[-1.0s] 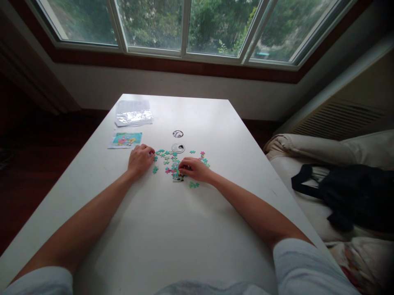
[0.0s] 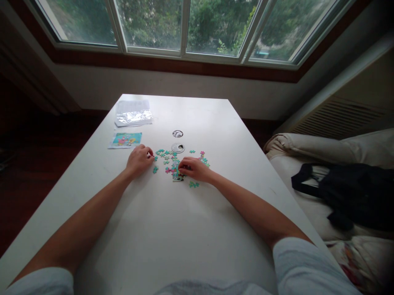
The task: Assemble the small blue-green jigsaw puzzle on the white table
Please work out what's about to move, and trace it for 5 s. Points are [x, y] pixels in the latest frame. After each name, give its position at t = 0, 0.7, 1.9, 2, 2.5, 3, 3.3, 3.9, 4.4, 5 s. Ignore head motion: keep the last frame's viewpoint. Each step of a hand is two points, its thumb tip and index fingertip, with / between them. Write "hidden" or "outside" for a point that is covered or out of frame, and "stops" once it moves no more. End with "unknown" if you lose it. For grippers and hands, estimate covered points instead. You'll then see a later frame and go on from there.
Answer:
pink jigsaw piece: [149, 155] [149, 155] [149, 157] [150, 157] [151, 157] [151, 156] [155, 157] [169, 164] [173, 169] [172, 171]
left hand: [152, 157]/[152, 156] [153, 157]/[152, 156] [150, 160]/[154, 158] [151, 159]/[154, 157] [153, 160]/[156, 158] [152, 160]/[155, 157] [157, 158]/[158, 156] [172, 164]/[171, 163] [176, 168]/[175, 168] [167, 171]/[170, 171]

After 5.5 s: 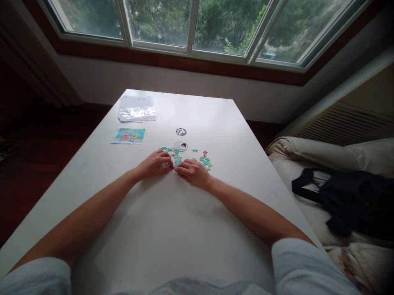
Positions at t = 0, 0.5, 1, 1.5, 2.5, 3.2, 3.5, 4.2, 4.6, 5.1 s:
blue-green jigsaw piece: [158, 166] [158, 166] [158, 166] [158, 166] [162, 165] [177, 162] [180, 162] [188, 164] [186, 166] [186, 167]
left hand: [172, 169]/[173, 168] [172, 169]/[173, 168] [172, 169]/[173, 168] [159, 158]/[164, 158] [159, 168]/[158, 169] [177, 163]/[175, 163] [178, 165]/[177, 165] [178, 178]/[184, 177] stops
right hand: [178, 173]/[177, 172] [177, 174]/[176, 174] [178, 175]/[175, 174] [180, 176]/[174, 172] [189, 161]/[186, 162] [183, 166]/[182, 165] [182, 164]/[183, 164] [189, 162]/[187, 163] [189, 166]/[186, 167] [187, 167]/[186, 165]

